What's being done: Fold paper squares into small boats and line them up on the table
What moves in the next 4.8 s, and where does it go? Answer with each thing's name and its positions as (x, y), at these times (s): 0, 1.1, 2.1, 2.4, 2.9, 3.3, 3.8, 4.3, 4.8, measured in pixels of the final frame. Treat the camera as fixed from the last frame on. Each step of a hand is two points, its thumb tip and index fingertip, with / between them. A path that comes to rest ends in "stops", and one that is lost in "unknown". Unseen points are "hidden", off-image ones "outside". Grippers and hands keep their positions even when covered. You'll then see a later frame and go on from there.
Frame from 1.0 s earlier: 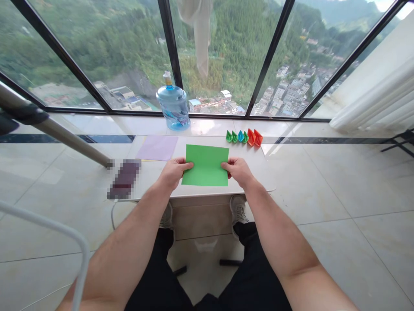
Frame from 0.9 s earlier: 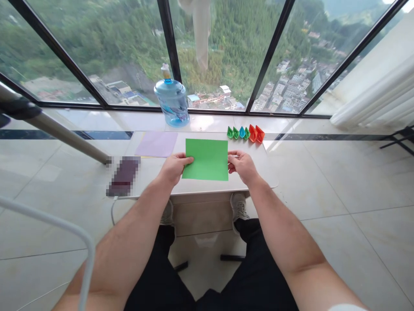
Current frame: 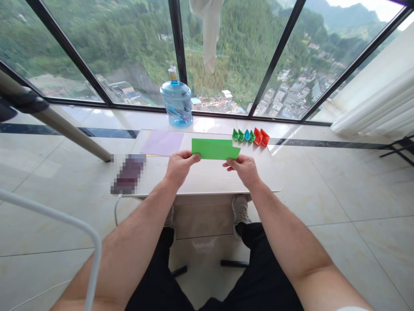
green paper sheet: (214, 149) (214, 154) (215, 157) (215, 156) (214, 156) (211, 162) (220, 181) (215, 179) (214, 177)
left hand: (203, 155)/(200, 156) (199, 152)/(191, 150) (199, 153)/(195, 153) (198, 152)/(195, 154) (198, 153)/(195, 154) (197, 153)/(195, 154) (215, 163)/(211, 167) (214, 159)/(210, 163) (210, 155)/(205, 158)
right hand: (225, 159)/(226, 160) (225, 158)/(227, 162) (224, 159)/(226, 162) (224, 159)/(226, 162) (224, 159)/(227, 162) (225, 155)/(231, 145) (215, 159)/(219, 164) (215, 155)/(219, 161) (217, 152)/(220, 160)

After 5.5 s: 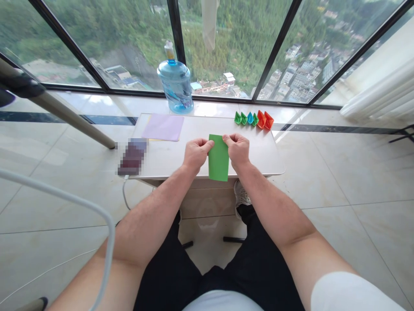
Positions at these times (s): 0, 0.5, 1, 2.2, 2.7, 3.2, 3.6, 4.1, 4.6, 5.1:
green paper sheet: (219, 157) (221, 152) (228, 143) (209, 140) (212, 149) (210, 148) (209, 144) (212, 146) (210, 154) (214, 152)
left hand: (215, 141)/(212, 147) (217, 146)/(213, 151) (216, 150)/(213, 155) (193, 133)/(193, 135) (211, 144)/(213, 146) (205, 141)/(207, 143) (195, 136)/(196, 137) (201, 139)/(200, 141) (207, 143)/(208, 147) (197, 143)/(197, 147)
right hand: (222, 133)/(225, 141) (231, 128)/(232, 137) (243, 124)/(243, 132) (226, 137)/(229, 130) (213, 146)/(215, 151) (216, 144)/(216, 149) (225, 138)/(225, 143) (223, 136)/(225, 140) (215, 143)/(217, 149) (224, 139)/(227, 144)

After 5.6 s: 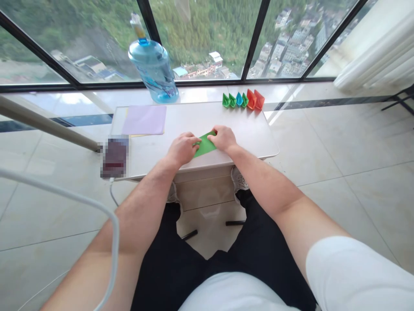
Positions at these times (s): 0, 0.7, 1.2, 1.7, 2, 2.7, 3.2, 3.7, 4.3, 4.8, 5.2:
right hand: (209, 137)/(211, 137) (210, 142)/(205, 145) (209, 147)/(204, 147) (209, 146)/(207, 150) (209, 147)/(207, 150) (209, 148)/(206, 151) stops

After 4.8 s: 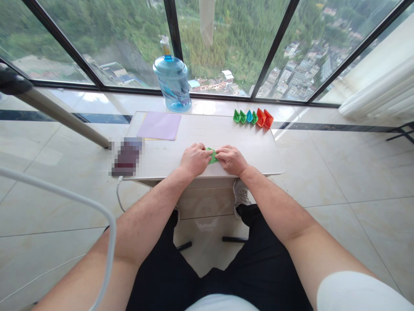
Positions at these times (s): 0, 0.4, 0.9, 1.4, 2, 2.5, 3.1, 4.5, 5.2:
left hand: (211, 158)/(213, 153) (212, 159)/(215, 157) (212, 159)/(216, 156) (213, 161)/(215, 158) (213, 161)/(217, 159) (212, 162)/(218, 157) (213, 165)/(217, 154) (211, 164)/(212, 160) (200, 164)/(210, 164)
right hand: (218, 158)/(214, 161) (218, 160)/(214, 161) (219, 160)/(214, 160) (222, 156)/(215, 156) (232, 150)/(226, 144) (220, 155)/(214, 151) (221, 157)/(212, 149) (224, 154)/(224, 138) (222, 162)/(220, 162)

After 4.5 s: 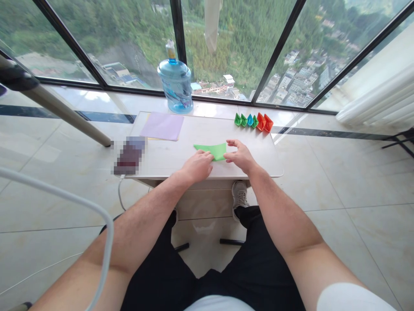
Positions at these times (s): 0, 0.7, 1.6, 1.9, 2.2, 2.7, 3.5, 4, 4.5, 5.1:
left hand: (212, 165)/(213, 161) (201, 165)/(210, 165) (206, 166)/(214, 165) (207, 166)/(216, 157) (207, 167)/(216, 160) (207, 167)/(215, 160) (207, 167)/(216, 159) (208, 168)/(217, 160) (206, 166)/(217, 159) (204, 165)/(216, 161)
right hand: (225, 155)/(225, 141) (223, 163)/(220, 163) (219, 152)/(221, 153) (218, 153)/(218, 153) (217, 153)/(217, 153) (217, 153)/(217, 153) (220, 154)/(225, 147) (228, 150)/(231, 149) (218, 156)/(222, 152) (211, 163)/(219, 153)

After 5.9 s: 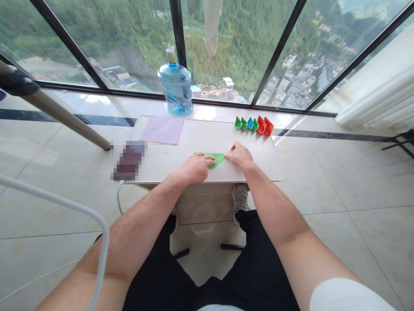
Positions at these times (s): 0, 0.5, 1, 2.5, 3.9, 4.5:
green paper sheet: (213, 159) (213, 158) (212, 164) (211, 166) stops
left hand: (205, 170)/(216, 164) (210, 168)/(217, 166) (208, 164)/(208, 155) (202, 160)/(206, 161) (205, 162)/(208, 165) (208, 169)/(209, 166)
right hand: (226, 155)/(232, 151) (215, 163)/(221, 155) (218, 161)/(215, 156) (217, 159)/(215, 160) (213, 160)/(213, 163) (219, 164)/(217, 166)

